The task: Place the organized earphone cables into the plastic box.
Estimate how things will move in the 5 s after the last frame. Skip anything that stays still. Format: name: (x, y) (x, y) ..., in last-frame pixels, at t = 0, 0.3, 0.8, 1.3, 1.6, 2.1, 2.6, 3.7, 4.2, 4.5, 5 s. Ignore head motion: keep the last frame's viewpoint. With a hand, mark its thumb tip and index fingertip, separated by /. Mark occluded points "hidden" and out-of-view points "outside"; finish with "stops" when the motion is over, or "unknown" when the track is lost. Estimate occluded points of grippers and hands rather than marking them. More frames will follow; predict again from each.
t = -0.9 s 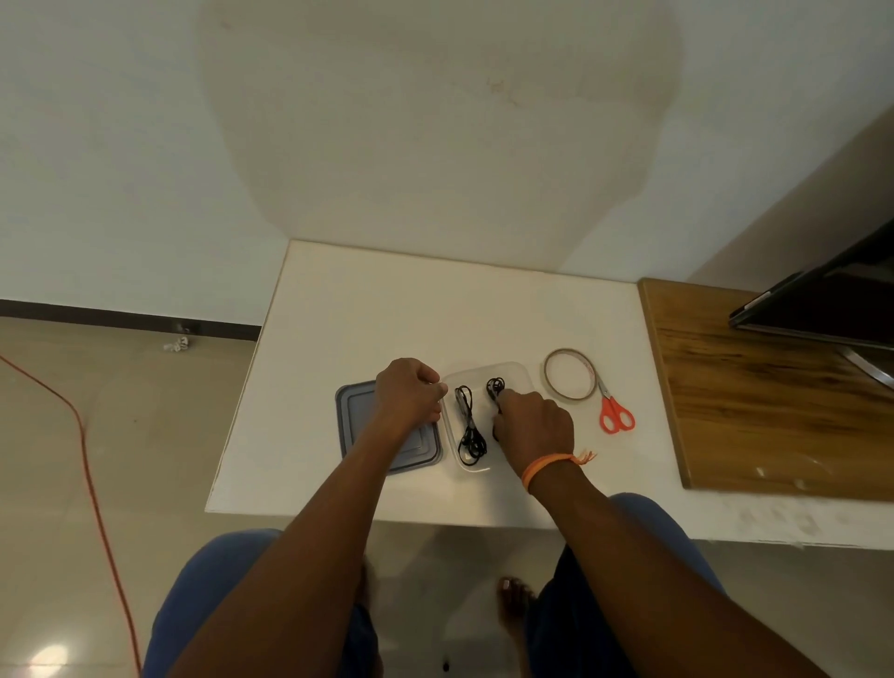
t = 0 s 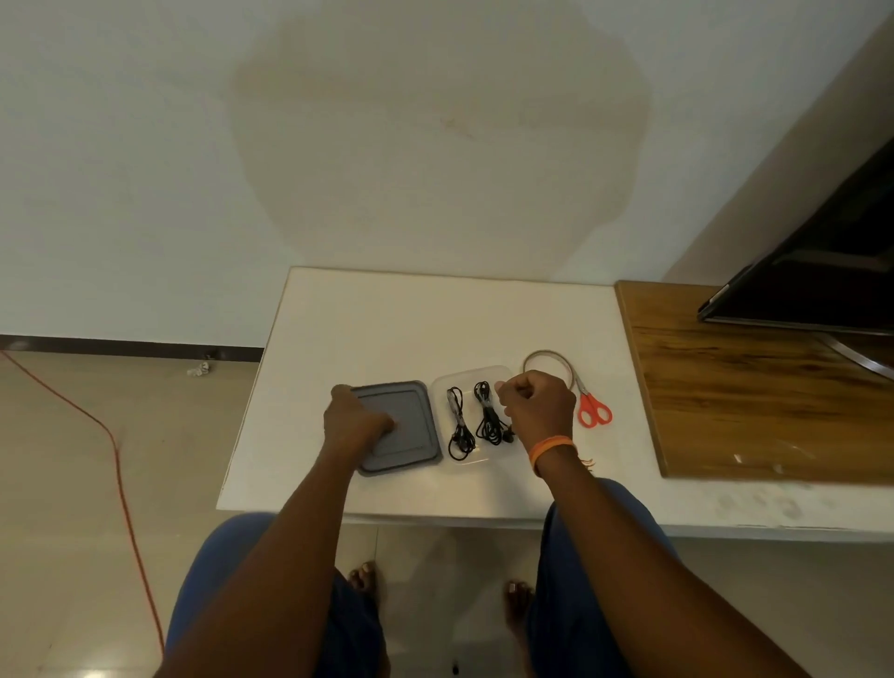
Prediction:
gray square plastic lid: (394, 426) (403, 348) (478, 384) (484, 399) (486, 407) (486, 419) (486, 421) (485, 420) (455, 396) (458, 377) (460, 366)
clear plastic box: (475, 415) (475, 415) (475, 415) (475, 415) (497, 438) (493, 439) (491, 439) hidden hidden hidden hidden
left hand: (395, 420)/(359, 401) (381, 355)/(385, 344) (422, 409)/(404, 378) (457, 445)/(428, 413) (452, 451)/(428, 414) (455, 438)/(436, 413) (448, 443)/(444, 448) (435, 385)/(436, 381) (405, 376)/(407, 379) (443, 393)/(437, 408) (445, 401)/(451, 409)
right hand: (498, 385)/(503, 395) (500, 360)/(491, 383) (520, 405)/(527, 393) (520, 432)/(527, 433) (527, 435)/(528, 435) (516, 437)/(529, 442) (520, 472)/(529, 455) (514, 370)/(517, 376) (495, 401)/(488, 403) (496, 396)/(488, 400) (488, 384)/(491, 401)

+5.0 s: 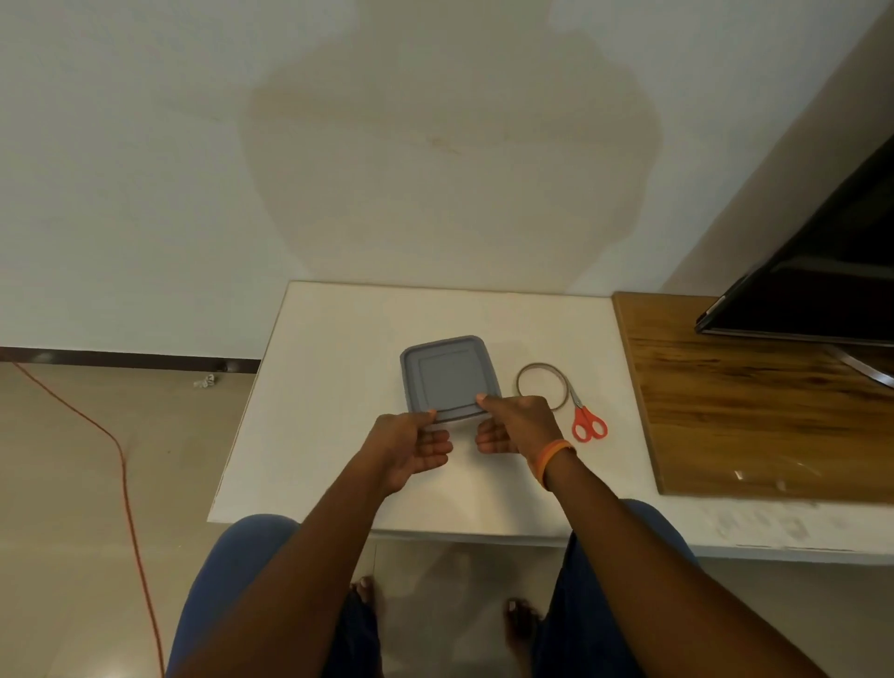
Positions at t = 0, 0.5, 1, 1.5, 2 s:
gray square plastic lid: (450, 379) (461, 323) stops
thin tape roll: (542, 387) (504, 398) (465, 409) (459, 411) (454, 394)
red-handled scissors: (584, 415) (584, 415) (584, 415) (558, 419) (499, 407)
left hand: (433, 415)/(441, 423) (443, 349)/(443, 360) (451, 413)/(435, 409) (444, 443)/(440, 437) (445, 415)/(439, 387)
right hand: (477, 398)/(482, 414) (511, 368)/(532, 364) (458, 435)/(460, 434) (539, 428)/(546, 413) (487, 417)/(495, 396)

